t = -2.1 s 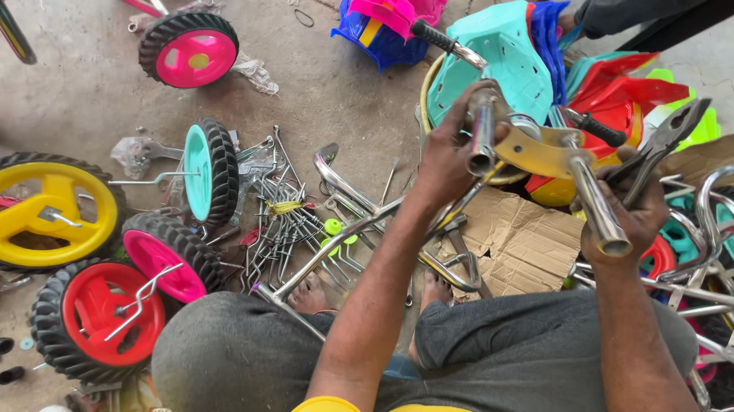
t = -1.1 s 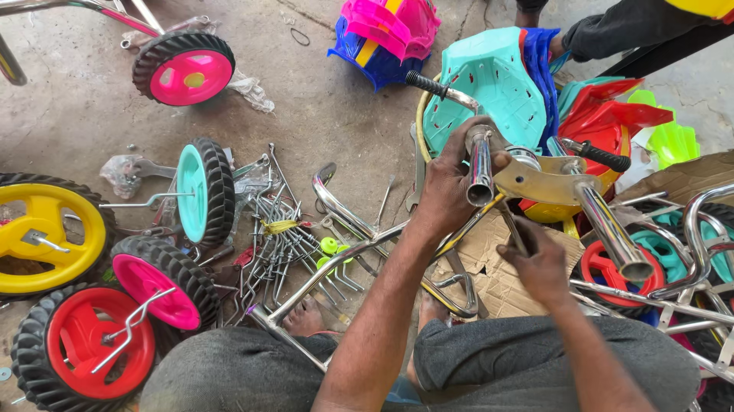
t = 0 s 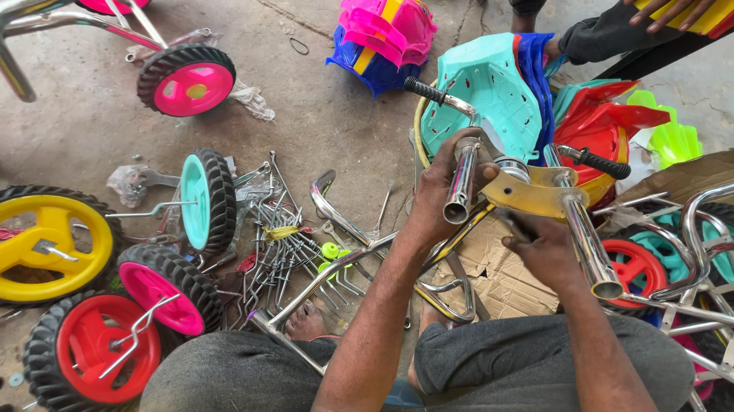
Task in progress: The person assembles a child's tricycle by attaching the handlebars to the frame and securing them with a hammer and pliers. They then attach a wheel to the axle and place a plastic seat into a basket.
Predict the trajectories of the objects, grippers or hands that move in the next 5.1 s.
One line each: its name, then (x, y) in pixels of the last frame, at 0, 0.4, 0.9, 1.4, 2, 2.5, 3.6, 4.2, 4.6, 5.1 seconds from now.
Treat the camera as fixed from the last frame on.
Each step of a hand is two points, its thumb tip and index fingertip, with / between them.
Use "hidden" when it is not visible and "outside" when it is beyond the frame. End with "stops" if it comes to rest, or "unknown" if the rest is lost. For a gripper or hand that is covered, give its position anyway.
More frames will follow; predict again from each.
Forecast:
chrome tricycle handlebar and frame assembly: (510, 179) (480, 198) (434, 262) (412, 293) (364, 315) (352, 323) (428, 197) (427, 204) (423, 217) (402, 228)
metal pliers: (516, 225) (570, 222) (663, 215) outside (694, 276) (648, 279) (540, 322) hidden hidden hidden
left hand: (497, 169)/(475, 126) (482, 180)/(440, 147) (405, 253)/(399, 207) (377, 293)/(372, 219) (329, 312)/(319, 224) (322, 312)/(308, 248) (401, 163)/(394, 140) (390, 163)/(396, 143) (386, 169)/(394, 145) (368, 187)/(368, 152)
right hand: (505, 239)/(516, 217) (469, 219)/(470, 209) (499, 211)/(500, 200) (470, 247)/(474, 224) (434, 254)/(433, 229) (441, 234)/(451, 213) (516, 279)/(541, 269) (468, 214)/(467, 191) (460, 221)/(462, 199) (427, 235)/(432, 217)

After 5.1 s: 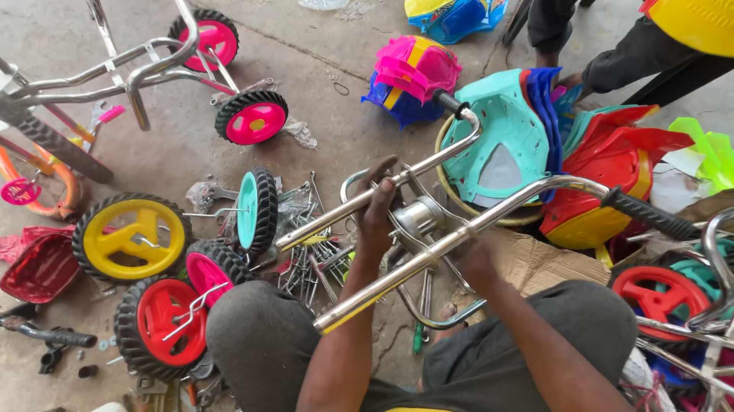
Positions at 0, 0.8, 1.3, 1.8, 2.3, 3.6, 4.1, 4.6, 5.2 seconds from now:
chrome tricycle handlebar and frame assembly: (417, 219) (427, 213) (437, 240) (349, 148) (385, 141) (377, 121) (387, 132) (385, 128) (383, 111)
metal pliers: hidden (500, 199) (521, 202) (510, 191) (443, 247) stops
teal plastic seat shell stack: (495, 137) (495, 137) (495, 137) (495, 137) (495, 137) (497, 117) (507, 126) (517, 123) (528, 123)
left hand: (391, 182)/(396, 159) (389, 206)/(388, 192) (395, 230)/(397, 195) (316, 186)/(293, 153) (353, 175)/(341, 157) (377, 181)/(379, 178) (389, 187)/(387, 183) (389, 188)/(385, 179) (389, 178)/(382, 166)
right hand: (452, 241)/(457, 225) (477, 228)/(477, 210) (502, 220)/(501, 204) (492, 211)/(494, 200) (454, 235)/(457, 234) (530, 168)/(536, 169) (503, 172)/(506, 174) (522, 168)/(522, 173) (475, 218)/(480, 215)

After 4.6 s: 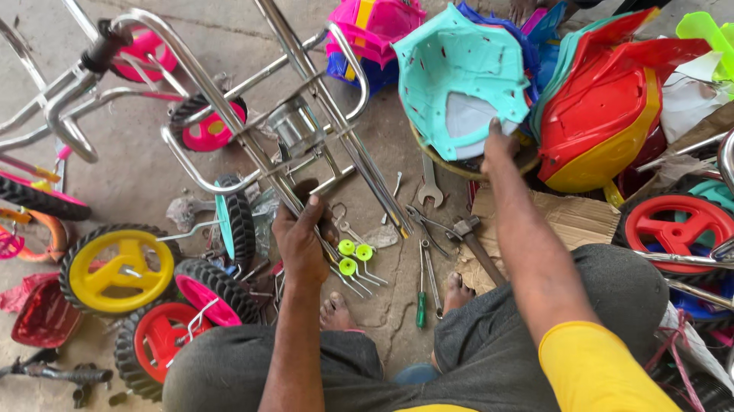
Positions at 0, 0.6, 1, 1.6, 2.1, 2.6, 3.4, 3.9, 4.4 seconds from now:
chrome tricycle handlebar and frame assembly: (296, 128) (282, 111) (284, 120) (291, 127) (296, 143) (288, 130) (290, 127) (286, 123) (295, 140)
left hand: (316, 200)/(314, 186) (309, 192)/(302, 176) (310, 194)/(305, 181) (317, 201)/(312, 188) (324, 212)/(318, 197) (316, 206)/(310, 190) (318, 202)/(311, 187) (320, 214)/(313, 201) (335, 237)/(330, 221)
right hand: (495, 121)/(498, 125) (453, 186)/(458, 181) (460, 163)/(460, 168) (451, 170)/(448, 159) (451, 172)/(454, 166) (456, 173)/(451, 172) (454, 179)/(451, 170) (468, 165)/(468, 157) (488, 147)/(488, 136)

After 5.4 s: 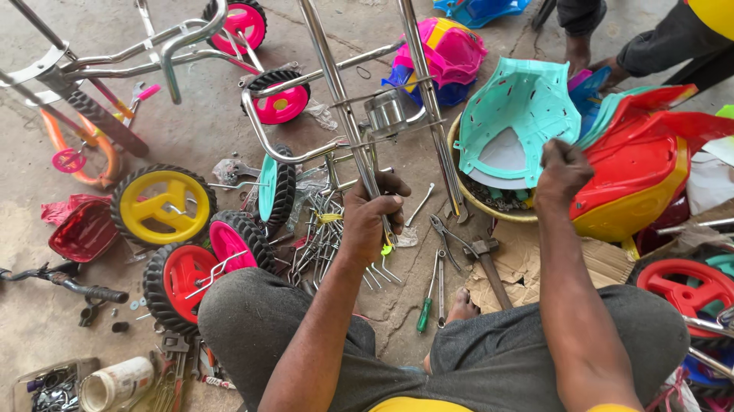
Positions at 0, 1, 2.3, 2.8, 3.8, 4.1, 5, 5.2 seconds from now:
chrome tricycle handlebar and frame assembly: (384, 114) (387, 119) (388, 109) (386, 114) (385, 95) (387, 102) (384, 93) (384, 92)
metal pliers: (447, 238) (447, 238) (447, 238) (447, 238) (426, 212) (405, 191) (407, 151) (407, 151)
left hand: (396, 199)/(396, 183) (402, 204)/(401, 193) (405, 160)/(396, 137) (394, 129)/(388, 101) (384, 113)/(371, 90) (389, 109)/(372, 97) (386, 118)/(367, 60) (387, 118)/(366, 59)
right hand: (546, 143)/(549, 140) (408, 150)/(416, 145) (422, 137)/(409, 113) (487, 162)/(490, 155) (416, 220)/(417, 216) (397, 215)/(399, 188) (414, 169)/(407, 133) (415, 167)/(407, 135)

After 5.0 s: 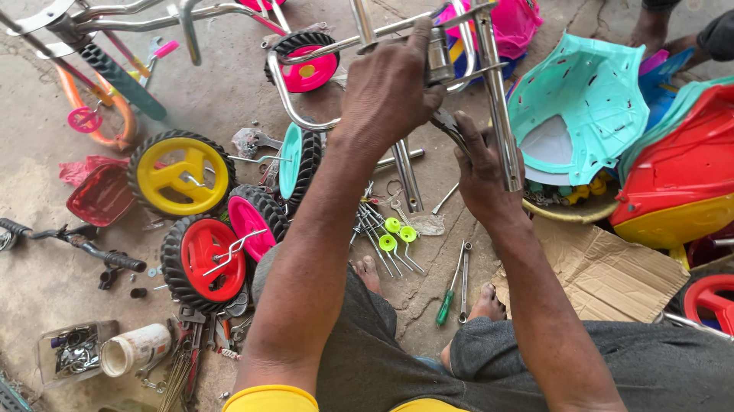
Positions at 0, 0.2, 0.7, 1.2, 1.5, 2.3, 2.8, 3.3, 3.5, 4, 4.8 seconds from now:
chrome tricycle handlebar and frame assembly: (436, 59) (436, 59) (440, 59) (435, 59) (432, 60) (436, 68) (437, 61) (445, 59) (445, 58) (442, 68) (450, 97)
metal pliers: (454, 132) (453, 131) (444, 146) (446, 164) (447, 160) (456, 163) (449, 159) (449, 151) (449, 147) (448, 148) (453, 255)
left hand: (435, 90)/(421, 16) (435, 91)/(419, 15) (437, 91)/(426, 19) (423, 103)/(423, 28) (411, 95)/(419, 13) (438, 115)/(423, 17) (421, 96)/(423, 22) (424, 90)/(432, 23) (422, 90)/(429, 25) (419, 99)/(434, 32) (429, 130)/(433, 80)
right hand: (458, 153)/(458, 111) (460, 151)/(458, 113) (447, 161)/(438, 166) (443, 184)/(429, 168) (453, 180)/(427, 165) (449, 184)/(461, 150) (454, 182)/(428, 163) (468, 181)/(423, 159) (465, 177)/(423, 159) (444, 181)/(449, 165) (512, 174)/(488, 165)

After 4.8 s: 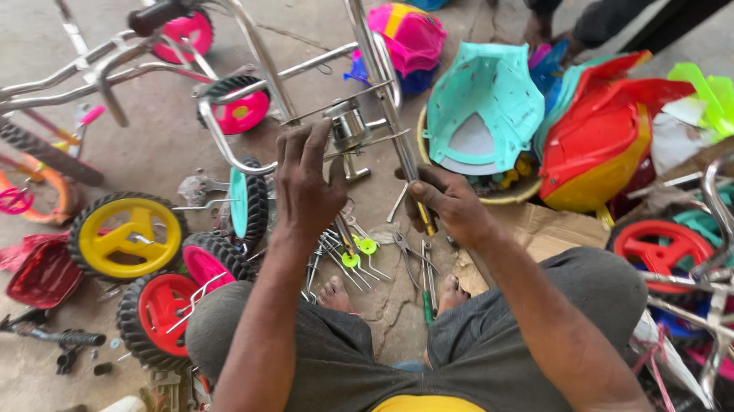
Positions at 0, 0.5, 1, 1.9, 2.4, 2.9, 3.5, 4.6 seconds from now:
chrome tricycle handlebar and frame assembly: (346, 124) (347, 145) (351, 152) (340, 147) (320, 177) (328, 175) (310, 131) (457, 85)
left hand: (336, 155)/(321, 113) (246, 174)/(228, 160) (301, 179)/(302, 168) (309, 169)/(306, 157) (296, 178)/(301, 177) (277, 204)/(294, 196) (317, 264)/(297, 220) (374, 2)/(381, 30)
right hand: (417, 178)/(400, 174) (414, 197)/(400, 189) (415, 199)/(410, 195) (368, 172)/(393, 105) (376, 172)/(381, 143) (275, 92)/(267, 93) outside/(369, 5) (522, 132)/(516, 138)

